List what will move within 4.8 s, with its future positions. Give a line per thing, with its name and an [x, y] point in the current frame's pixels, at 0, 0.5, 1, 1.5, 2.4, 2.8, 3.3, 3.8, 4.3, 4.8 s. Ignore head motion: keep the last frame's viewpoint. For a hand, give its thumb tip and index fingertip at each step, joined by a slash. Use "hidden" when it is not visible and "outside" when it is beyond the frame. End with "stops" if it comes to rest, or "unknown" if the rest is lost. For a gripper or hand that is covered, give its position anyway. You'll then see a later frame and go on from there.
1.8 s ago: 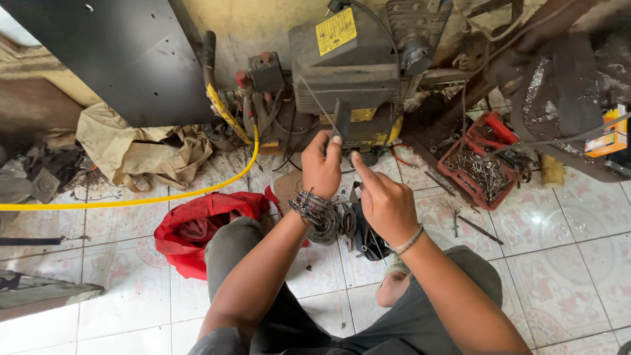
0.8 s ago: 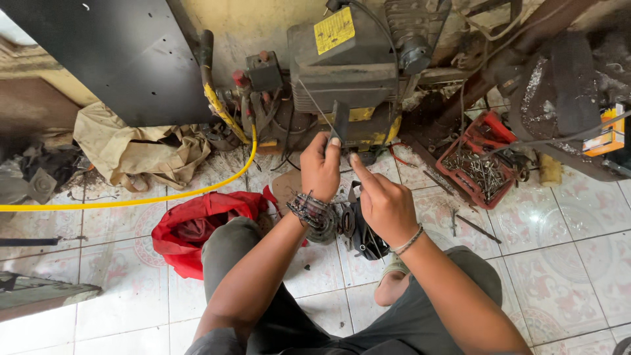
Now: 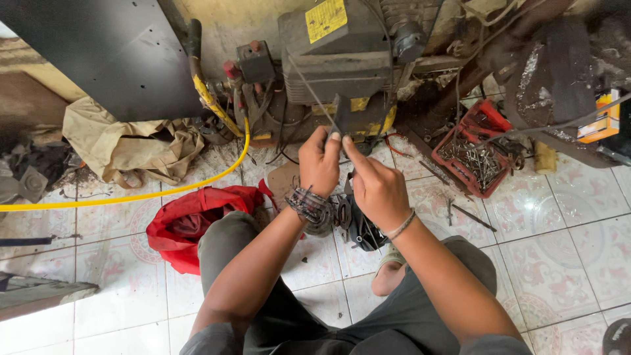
curved brake shoe: [340, 117] [345, 119] [336, 114] [336, 119] [347, 126] [352, 124] [345, 130] [340, 120] [339, 119] [332, 115]
hacksaw blade: [314, 97] [317, 95] [323, 107] [415, 71] [399, 78] [366, 96] [353, 95] [333, 106] [318, 105] [317, 110]
left hand: [333, 136]/[339, 139] [338, 137]/[344, 144] [327, 130]/[338, 137] [326, 130]/[340, 137] [344, 150]/[353, 140] [349, 158]/[345, 138] [345, 151]/[349, 142] [331, 135]/[342, 143] [330, 134]/[340, 141] [323, 129]/[332, 143]
right hand: [365, 165]/[345, 138] [366, 164]/[347, 137] [368, 176]/[350, 151] [413, 157]/[422, 119] [402, 153]/[408, 118] [391, 159]/[383, 133] [386, 160]/[376, 130] [373, 172]/[358, 142] [366, 174]/[345, 146] [367, 179]/[347, 153]

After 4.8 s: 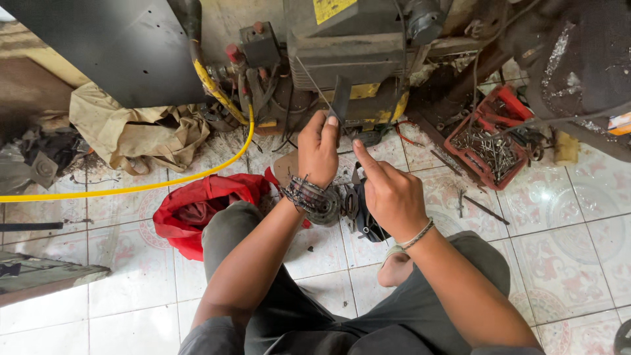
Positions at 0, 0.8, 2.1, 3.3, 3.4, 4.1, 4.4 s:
curved brake shoe: [340, 102] [350, 107] stops
left hand: [330, 118]/[340, 132] [341, 125]/[348, 129] [337, 124]/[344, 139] [337, 124]/[344, 134] [342, 124]/[349, 132] [338, 122]/[344, 134] [334, 120]/[345, 133]
right hand: [376, 172]/[355, 143] [373, 160]/[354, 130] [381, 176]/[363, 146] [381, 176]/[361, 148] [375, 159]/[354, 131] [377, 165]/[357, 136] [379, 173]/[360, 145]

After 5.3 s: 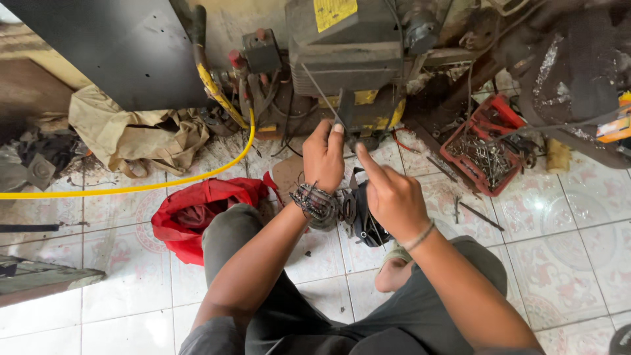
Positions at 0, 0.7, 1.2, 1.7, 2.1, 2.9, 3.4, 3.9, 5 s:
curved brake shoe: [345, 110] [350, 112] [354, 117] [356, 117] [350, 114] [356, 117] [349, 114] [353, 115] [359, 118]
left hand: [336, 127]/[339, 141] [341, 129]/[345, 137] [340, 129]/[350, 143] [345, 131]/[353, 143] [336, 127]/[347, 139] [349, 134]/[354, 142] [338, 130]/[345, 141] [339, 130]/[350, 139] [345, 130]/[356, 143]
right hand: [377, 175]/[358, 148] [378, 173]/[361, 146] [380, 169]/[360, 140] [376, 160]/[357, 135] [376, 168]/[358, 143] [376, 161]/[356, 134] [383, 179]/[364, 152] [379, 167]/[359, 139] [377, 161]/[357, 135]

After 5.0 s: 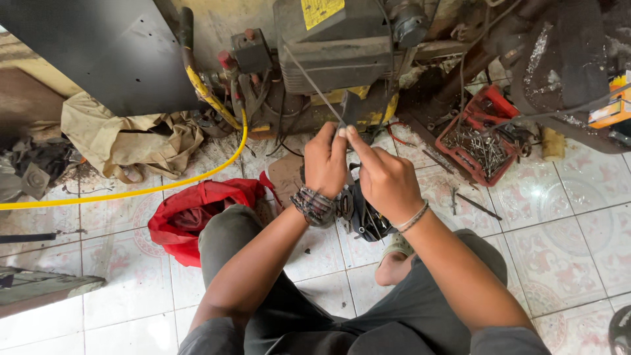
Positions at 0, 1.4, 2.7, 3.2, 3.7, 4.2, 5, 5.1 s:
curved brake shoe: [349, 113] [354, 121] [342, 129] [346, 135] [350, 136] [350, 140] stops
hacksaw blade: [314, 87] [349, 92] [385, 73] [382, 76] [372, 79] [353, 90] stops
left hand: [336, 126]/[347, 138] [350, 151]/[347, 130] [326, 129]/[351, 132] [330, 130]/[362, 132] [335, 131]/[363, 138] [343, 139]/[359, 148] [345, 141]/[362, 144] [342, 143]/[362, 141]
right hand: [369, 156]/[348, 130] [399, 156]/[379, 127] [389, 148]/[393, 116] [385, 150]/[390, 120] [382, 154]/[386, 121] [377, 157]/[373, 124] stops

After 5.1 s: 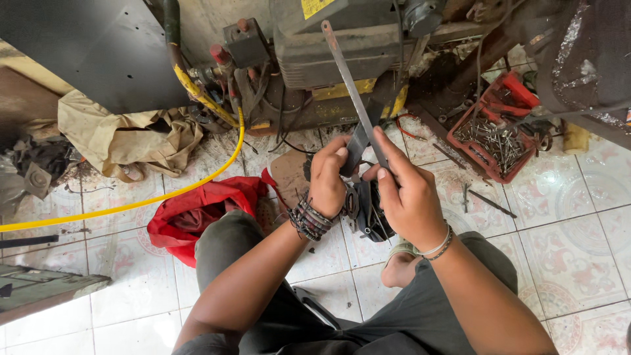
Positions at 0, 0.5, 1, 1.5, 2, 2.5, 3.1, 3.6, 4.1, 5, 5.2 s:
curved brake shoe: [356, 148] [361, 136] [359, 134] [349, 126] [323, 113] [318, 112] [321, 117] [339, 135] [350, 137] [362, 137] [360, 137]
hacksaw blade: [353, 94] [341, 104] [338, 105] [330, 101] [317, 105] [314, 104] [313, 106] [332, 90] [339, 86] [346, 83] [344, 84]
left hand: [342, 151]/[364, 147] [341, 147]/[364, 148] [340, 147]/[362, 144] [340, 143]/[353, 139] [318, 126]/[332, 124] [307, 122]/[326, 137] [305, 119]/[324, 147] [326, 124]/[344, 163] [331, 129]/[349, 156] [351, 141]/[360, 123] [346, 141]/[357, 126]
right hand: [386, 171]/[378, 131] [381, 176]/[365, 140] [380, 175]/[363, 138] [379, 175]/[363, 138] [380, 181]/[353, 148] [377, 181]/[351, 148] [374, 182]/[349, 148] [372, 166]/[355, 130] [372, 160]/[362, 120] [379, 153]/[371, 113] [377, 152]/[371, 114]

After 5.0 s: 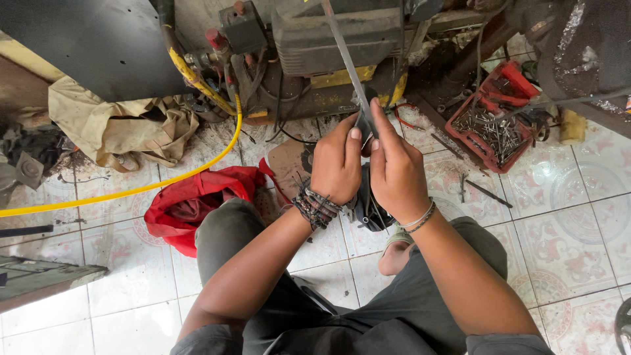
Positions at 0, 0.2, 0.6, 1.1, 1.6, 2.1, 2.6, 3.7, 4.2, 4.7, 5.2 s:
curved brake shoe: [364, 122] [362, 122] [356, 120] [329, 100] [332, 102] [332, 103] [321, 98] [343, 116] [314, 98] [346, 117] [345, 116]
hacksaw blade: [349, 65] [346, 65] [338, 66] [320, 82] [318, 77] [321, 77] [317, 84] [324, 72] [308, 81] [324, 66] [325, 66]
left hand: [353, 126]/[362, 108] [348, 125]/[358, 111] [341, 120]/[352, 111] [309, 107]/[332, 121] [316, 107]/[333, 110] [317, 110]/[334, 104] [305, 107]/[322, 101] [330, 118]/[344, 137] [298, 103]/[320, 125] [329, 118]/[348, 141] [327, 116]/[348, 134]
right hand: [382, 137]/[374, 96] [380, 136]/[374, 97] [376, 141]/[367, 105] [370, 154]/[355, 114] [373, 159]/[356, 120] [372, 157]/[358, 120] [370, 161]/[353, 124] [371, 150]/[356, 111] [365, 158]/[348, 118] [369, 143]/[356, 104] [368, 143]/[355, 102]

